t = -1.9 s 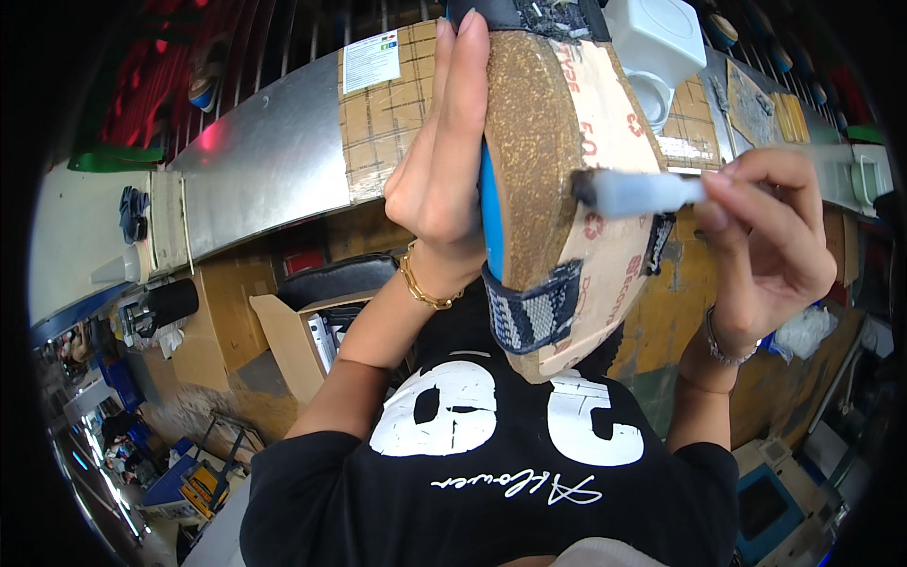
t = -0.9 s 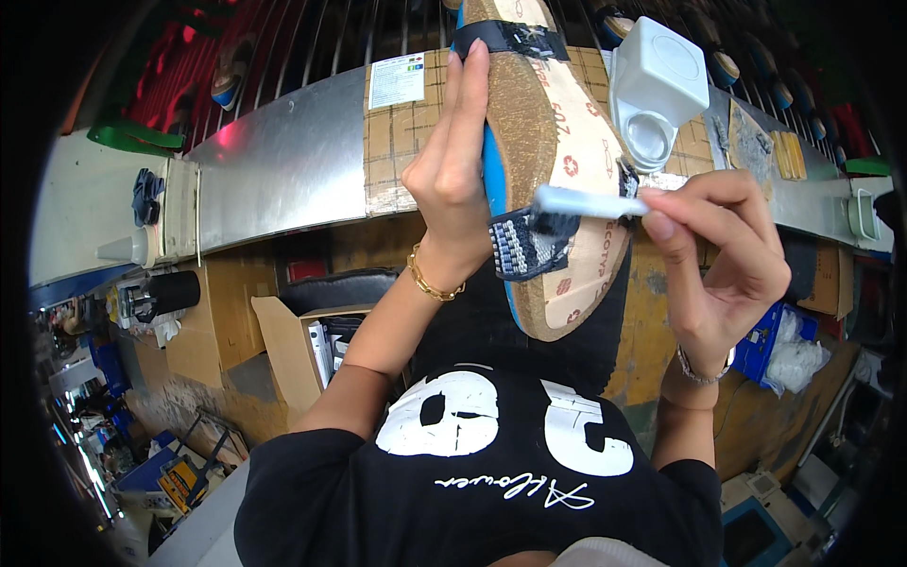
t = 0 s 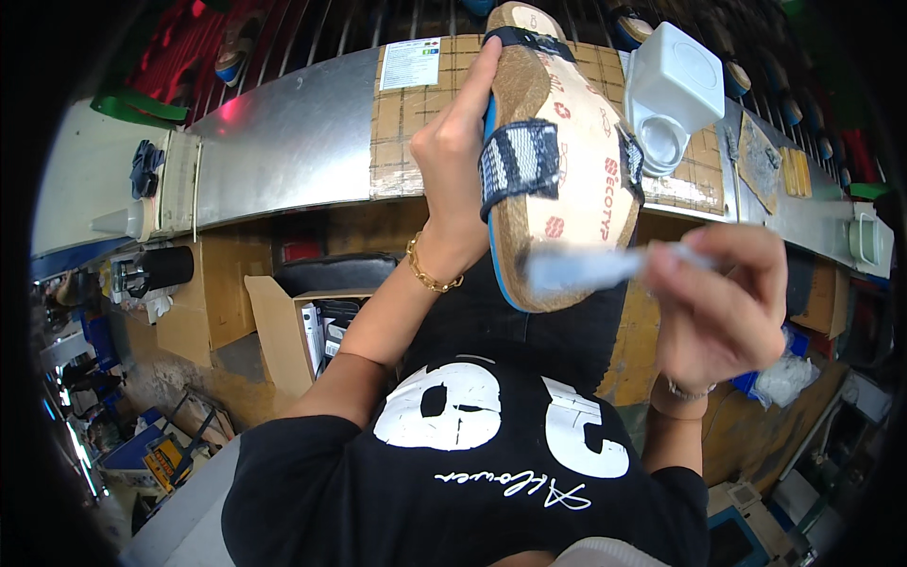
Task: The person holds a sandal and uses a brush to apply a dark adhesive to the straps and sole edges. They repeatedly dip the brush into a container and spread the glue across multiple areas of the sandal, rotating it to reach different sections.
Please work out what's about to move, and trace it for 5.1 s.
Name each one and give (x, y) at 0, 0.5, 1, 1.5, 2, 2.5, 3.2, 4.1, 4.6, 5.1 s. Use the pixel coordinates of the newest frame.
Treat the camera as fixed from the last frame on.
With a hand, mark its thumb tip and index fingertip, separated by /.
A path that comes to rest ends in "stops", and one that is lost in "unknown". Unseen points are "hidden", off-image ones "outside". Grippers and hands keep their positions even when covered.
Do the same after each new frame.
cork sandal with dark straps on a blue last: (558, 153) (541, 163) (533, 191) (538, 177) (544, 159) (534, 145) (449, 108) (528, 186) (632, 197) (645, 206)
white glue brush with black bristles: (609, 265) (600, 286) (627, 279) (668, 292) (587, 286) (615, 138) (688, 156) (697, 157) (683, 167) (717, 177)
left hand: (538, 123)/(498, 40) (533, 136)/(519, 58) (543, 147)/(534, 77) (529, 142)/(500, 63) (534, 127)/(474, 46) (526, 127)/(469, 50) (303, 93)/(423, 45) (465, 95)/(547, 111) (570, 115)/(637, 154) (594, 136)/(642, 181)
right hand: (631, 291)/(631, 274) (637, 297)/(625, 277) (647, 270)/(652, 252) (670, 289)/(689, 263) (618, 318)/(626, 297) (647, 165)/(645, 141) (712, 178)/(710, 164) (715, 172)/(714, 161) (706, 187)/(722, 161) (741, 198)/(762, 174)

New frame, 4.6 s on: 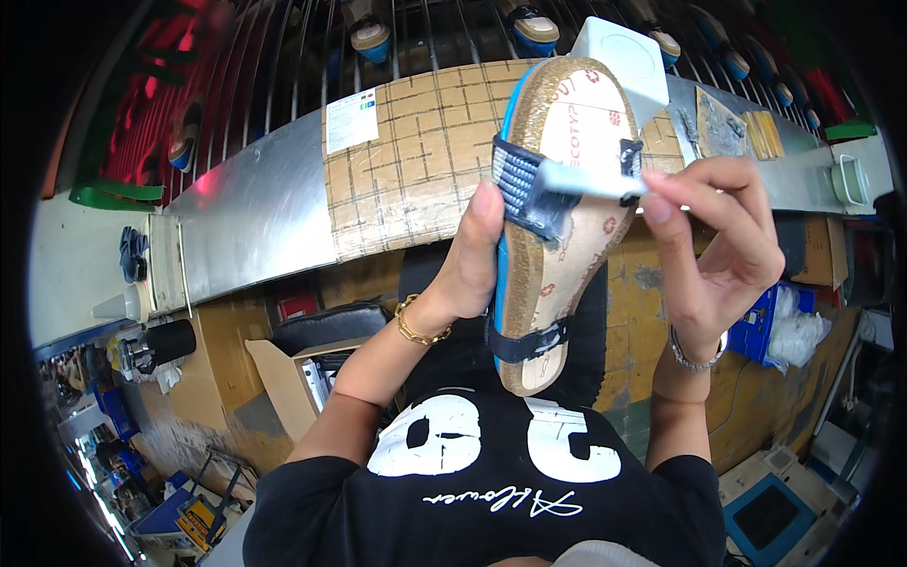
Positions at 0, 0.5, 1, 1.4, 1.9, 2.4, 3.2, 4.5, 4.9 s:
cork sandal with dark straps on a blue last: (564, 227) (572, 238) (574, 243) (569, 252) (546, 242) (530, 232) (540, 257) (505, 232) (420, 193)
white glue brush with black bristles: (609, 186) (647, 188) (673, 199) (657, 211) (623, 161) (593, 190) (597, 205) (587, 327) (565, 268)
left hand: (468, 171)/(573, 173) (480, 198)/(579, 203) (491, 208)/(584, 211) (473, 205)/(591, 220) (415, 152)/(557, 135) (412, 168)/(542, 128) (409, 134)/(562, 127) (360, 137)/(486, 110) (256, 188)/(361, 91)
right hand: (641, 198)/(649, 169) (682, 202)/(696, 174) (705, 206)/(716, 178) (685, 218)/(693, 190) (649, 193)/(653, 161) (618, 227)/(637, 198) (632, 202)/(631, 178) (616, 300)/(606, 273) (603, 271)/(598, 243)

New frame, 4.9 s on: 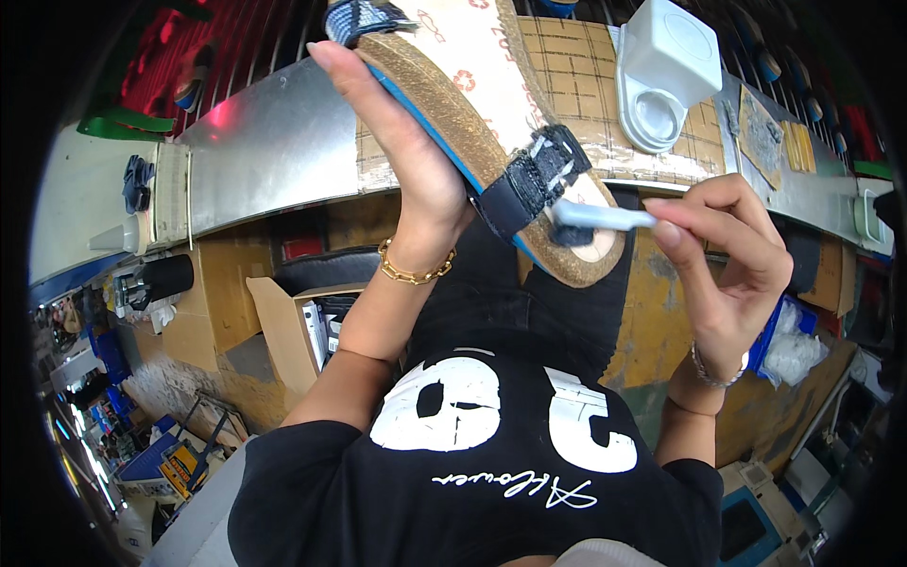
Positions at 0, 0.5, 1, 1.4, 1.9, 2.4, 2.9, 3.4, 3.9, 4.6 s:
cork sandal with dark straps on a blue last: (479, 113) (497, 117) (542, 137) (559, 174) (565, 183) (577, 192) (568, 184) (244, 48) (247, 32) hidden
white glue brush with black bristles: (621, 218) (615, 271) (607, 328) (619, 309) (656, 296) (606, 168) (697, 82) (739, 151) (713, 154) (689, 144)
left hand: (296, 77)/(426, 6) (325, 50)/(476, 12) (435, 5)/(562, 25) (485, 4)/(600, 47) (510, 13)/(613, 60) (532, 19)/(624, 67) (508, 38)/(596, 80) (209, 60)/(258, 34) (228, 30)/(243, 31) (220, 26)/outside
right hand: (657, 229)/(661, 197) (647, 267)/(648, 237) (649, 285)/(636, 277) (638, 275)/(639, 263) (656, 282)/(660, 251) (659, 175)/(656, 149) (708, 108)/(705, 82) (744, 167)/(734, 165) (713, 160)/(708, 152) (712, 168)/(714, 154)

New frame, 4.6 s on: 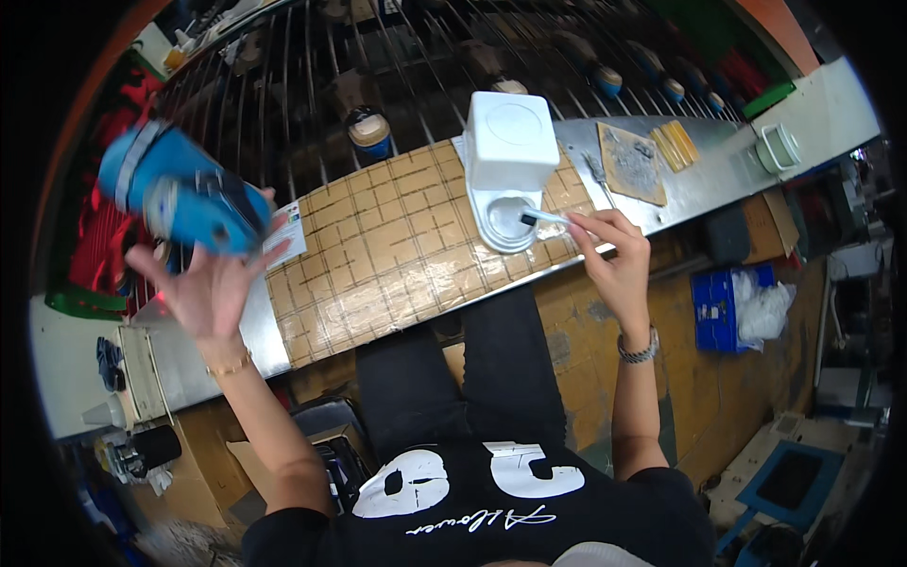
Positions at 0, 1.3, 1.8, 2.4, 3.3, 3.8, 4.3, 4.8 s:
white glue brush with black bristles: (550, 218) (545, 205) (499, 254) (528, 254) (504, 281) (514, 291) (523, 353) (507, 398)
cork sandal with dark straps on a blue last: (187, 191) (389, 323) (463, 304) (477, 322) (457, 303) (455, 310) (442, 311) (447, 314)
left hand: (143, 245)/(197, 190) (423, 296)/(340, 248) (449, 303)/(385, 255) (439, 325)/(386, 270) (435, 310)/(359, 260) (395, 311)/(349, 269) (389, 288)/(329, 246) (399, 285)/(327, 235)
right hand: (579, 229)/(576, 214) (567, 210)/(566, 201) (538, 246)/(533, 226) (572, 247)/(561, 227) (545, 289)/(543, 263) (555, 285)/(550, 266) (544, 344)/(542, 322) (532, 389)/(528, 377)

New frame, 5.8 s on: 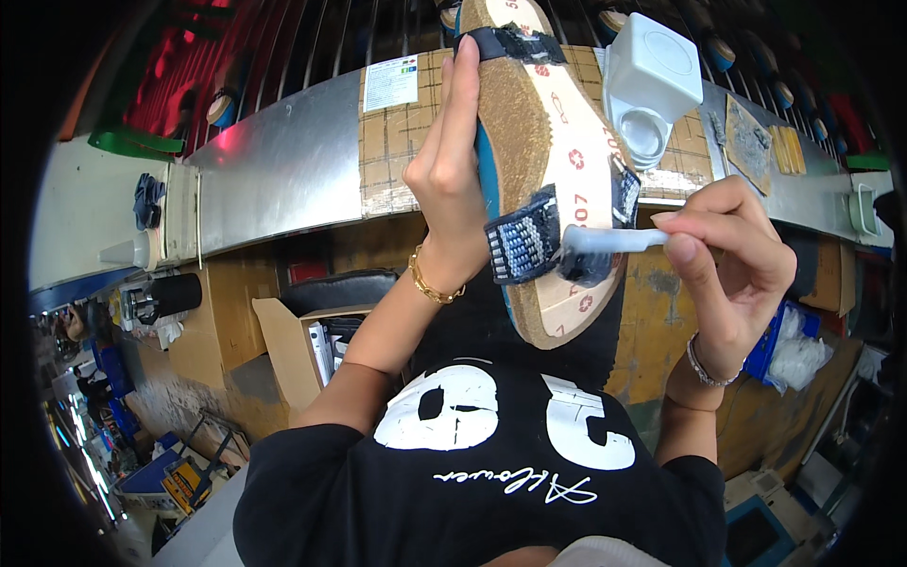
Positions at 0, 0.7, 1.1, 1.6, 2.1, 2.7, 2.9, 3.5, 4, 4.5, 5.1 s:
white glue brush with black bristles: (626, 240) (632, 302) (583, 328) (582, 326) (614, 298) (720, 237) (685, 146) (661, 153) (651, 172) (679, 159) (661, 252)
cork sandal with dark straps on a blue last: (550, 170) (559, 189) (546, 168) (528, 180) (515, 198) (461, 193) (450, 134) (490, 180) (594, 194) (616, 197) (609, 204)
left hand: (544, 134)/(466, 44) (522, 117)/(472, 29) (528, 128)/(466, 43) (517, 144)/(486, 73) (525, 151)/(496, 80) (484, 177)/(464, 113) (391, 153)/(416, 105) (408, 102)/(517, 106) (508, 100)/(605, 123) (539, 144)/(623, 154) (481, 97)/(625, 135)
right hand: (655, 237)/(662, 207) (652, 286)/(665, 252) (622, 301)/(621, 283) (622, 298)/(617, 290) (630, 274)/(635, 254) (702, 221)/(704, 199) (701, 162)/(701, 151) (677, 158)/(667, 166) (678, 174)/(692, 151) (709, 172)/(722, 150) (696, 218)/(700, 189)

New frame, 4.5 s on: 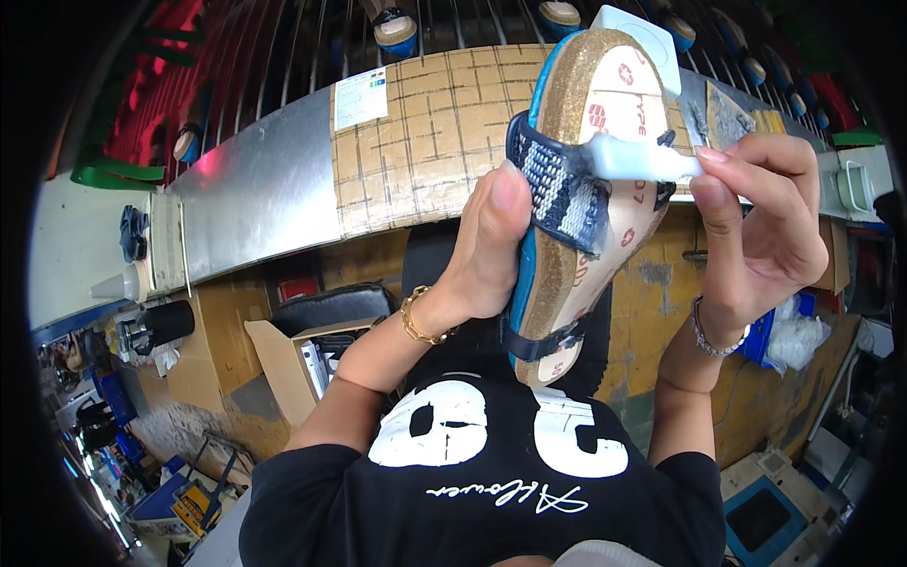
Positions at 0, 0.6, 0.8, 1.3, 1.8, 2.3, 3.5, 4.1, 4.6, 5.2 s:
white glue brush with black bristles: (655, 163) (638, 266) (631, 158) (608, 150) (619, 178) (600, 249) (618, 320) (581, 270) (568, 341) (568, 302)
cork sandal with dark straps on a blue last: (588, 210) (581, 218) (545, 206) (544, 209) (550, 229) (534, 220) (495, 201) (445, 173) (485, 162) (517, 207)
left hand: (495, 169)/(597, 158) (435, 120)/(597, 139) (396, 101)/(553, 98) (401, 107)/(576, 113) (400, 108)/(580, 106) (389, 112)/(529, 86) (312, 153)/(405, 76) (273, 156)/(352, 61) (371, 81)/(464, 69) (435, 76)/(542, 99)
right hand: (688, 175)/(701, 151) (675, 227)/(678, 197) (661, 174)/(666, 148) (656, 188)/(668, 165) (657, 177)/(659, 149) (641, 236)/(636, 209) (636, 298)/(639, 257) (623, 284)/(618, 253) (595, 308)/(589, 296) (591, 301)/(587, 280)

